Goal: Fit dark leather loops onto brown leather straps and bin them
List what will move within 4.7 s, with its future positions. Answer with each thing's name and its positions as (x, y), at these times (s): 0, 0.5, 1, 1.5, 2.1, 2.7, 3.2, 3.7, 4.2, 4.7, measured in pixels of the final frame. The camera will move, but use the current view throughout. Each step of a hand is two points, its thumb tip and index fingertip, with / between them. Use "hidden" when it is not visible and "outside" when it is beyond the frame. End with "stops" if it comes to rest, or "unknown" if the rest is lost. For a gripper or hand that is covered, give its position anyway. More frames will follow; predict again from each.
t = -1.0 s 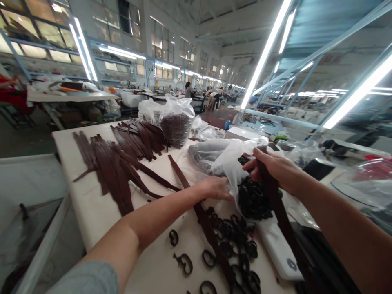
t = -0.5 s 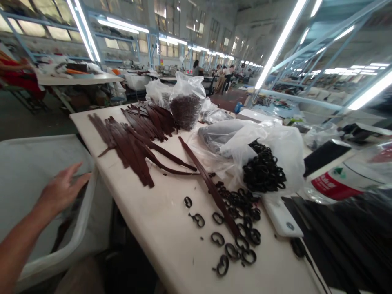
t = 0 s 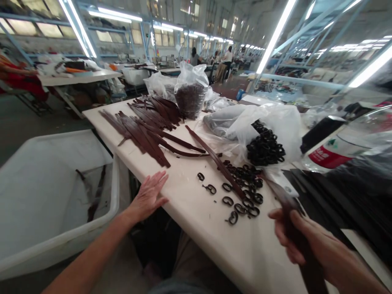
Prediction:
brown leather strap: (300, 241) (271, 224) (250, 233) (369, 258) (260, 226) (254, 224) (264, 214) (280, 256) (270, 266) (275, 257)
clear plastic sleeve: hidden hidden hidden hidden hidden hidden (240, 172) (237, 177) (244, 183) (244, 184)
left hand: (170, 198)/(169, 175) (178, 184)/(175, 169) (196, 170)/(194, 156) (243, 179)/(241, 167) (244, 168)/(238, 170) (242, 160)/(238, 164) (240, 186)/(231, 190) (241, 197)/(233, 198) (253, 203)/(246, 205) (252, 207)/(246, 209)
right hand: (280, 210)/(264, 218) (267, 225)/(250, 219) (270, 262)/(256, 256) unknown

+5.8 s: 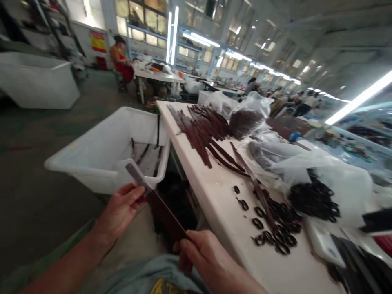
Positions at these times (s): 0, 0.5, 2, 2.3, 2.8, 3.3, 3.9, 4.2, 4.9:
brown leather strap: (168, 219) (155, 216) (169, 209) (177, 211) (179, 207) (189, 210) (191, 217) (190, 223) (194, 236)
clear plastic sleeve: (134, 171) (147, 206) (164, 197) (176, 203) (176, 202) (188, 209) (194, 225) (196, 235) (199, 252)
left hand: (148, 189)/(145, 188) (145, 206)/(153, 202) (166, 196)/(171, 197) (179, 216)/(182, 216) (184, 207)/(186, 208) (193, 213)/(194, 213) (188, 207)/(189, 204) (177, 189)/(175, 187) (170, 186)/(169, 187)
right hand: (178, 237)/(177, 259) (162, 229)/(164, 246) (177, 233)/(177, 250) (182, 235)/(180, 246) (187, 229)/(185, 243) (194, 227)/(193, 242) (197, 232)/(197, 247) (199, 243)/(202, 259) (215, 283)/outside

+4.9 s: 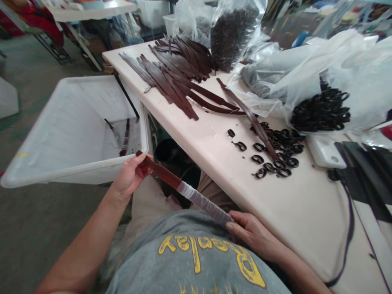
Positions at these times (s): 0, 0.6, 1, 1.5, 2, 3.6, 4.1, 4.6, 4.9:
brown leather strap: (193, 194) (215, 195) (218, 190) (228, 191) (240, 187) hidden hidden (242, 191) (239, 193)
dark leather loop: hidden hidden hidden hidden hidden (233, 159) (233, 172) (233, 186) (233, 190)
left hand: (151, 157)/(152, 159) (207, 191)/(205, 196) (218, 192)/(216, 196) (229, 195)/(231, 192) (253, 140)/(253, 139) (243, 167)/(227, 161) unknown
right hand: (223, 223)/(227, 230) (211, 201)/(209, 194) (218, 195)/(216, 191) (236, 196)/(237, 200) (246, 190)/(243, 191) unknown

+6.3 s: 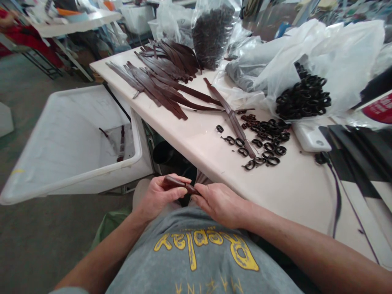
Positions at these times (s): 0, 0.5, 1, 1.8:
brown leather strap: (189, 188) (183, 188) (178, 184) (181, 164)
dark leather loop: (186, 187) (172, 184) (184, 190) hidden
left hand: (187, 191)/(189, 183) (171, 185)/(172, 179) (185, 191)/(185, 184) (166, 158)/(174, 158)
right hand: (190, 196)/(195, 200) (191, 199)/(196, 198) (184, 196)/(192, 194) (188, 180)/(191, 182)

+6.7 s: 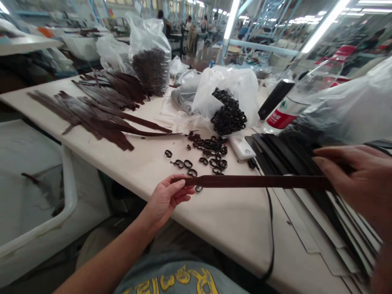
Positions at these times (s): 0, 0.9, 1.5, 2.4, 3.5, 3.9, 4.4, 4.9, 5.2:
brown leather strap: (260, 181) (263, 185) (260, 187) (274, 178) (285, 186) (286, 187) (279, 196) (274, 199) (273, 203)
dark leather loop: (189, 147) (189, 147) (189, 147) (192, 145) (199, 174) (203, 178) (192, 177) (188, 173) (186, 175)
left hand: (185, 182)/(186, 177) (188, 194)/(184, 176) (189, 205)/(193, 197) (192, 149)/(197, 150) (199, 173)/(198, 167) (203, 180)/(200, 172) (192, 175)/(190, 170) (193, 175)/(190, 169) (190, 177)/(185, 169)
right hand: (306, 155)/(305, 149) (189, 197)/(191, 193) (192, 200)/(195, 204) (203, 184)/(205, 191) (208, 178)/(209, 180) (204, 181)/(204, 181) (201, 185)/(208, 183) (200, 189)/(205, 181) (201, 190)/(207, 187)

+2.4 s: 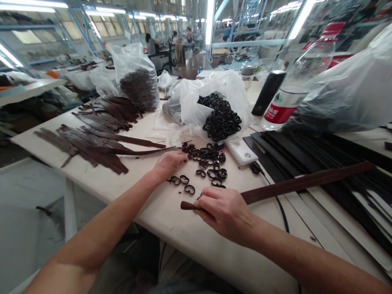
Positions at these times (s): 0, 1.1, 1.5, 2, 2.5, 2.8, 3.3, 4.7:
brown leather strap: (276, 189) (289, 200) (292, 202) (287, 212) (281, 216) (280, 222) (274, 221) (183, 205)
dark leather loop: (185, 158) (188, 196) (193, 201) (180, 201) (175, 197) (171, 202) (194, 206) hidden
left hand: (186, 162)/(191, 162) (187, 196)/(188, 186) (193, 203)/(191, 193) (179, 200)/(178, 192) (180, 199)/(178, 191) (175, 203)/(172, 193) (193, 214)/(190, 200) unknown
right hand: (196, 206)/(200, 212) (199, 199)/(201, 200) (195, 204)/(196, 203) (195, 206)/(204, 202) (194, 212)/(200, 201) (195, 212)/(203, 206) (191, 214)/(195, 207) (263, 148)/(241, 149)

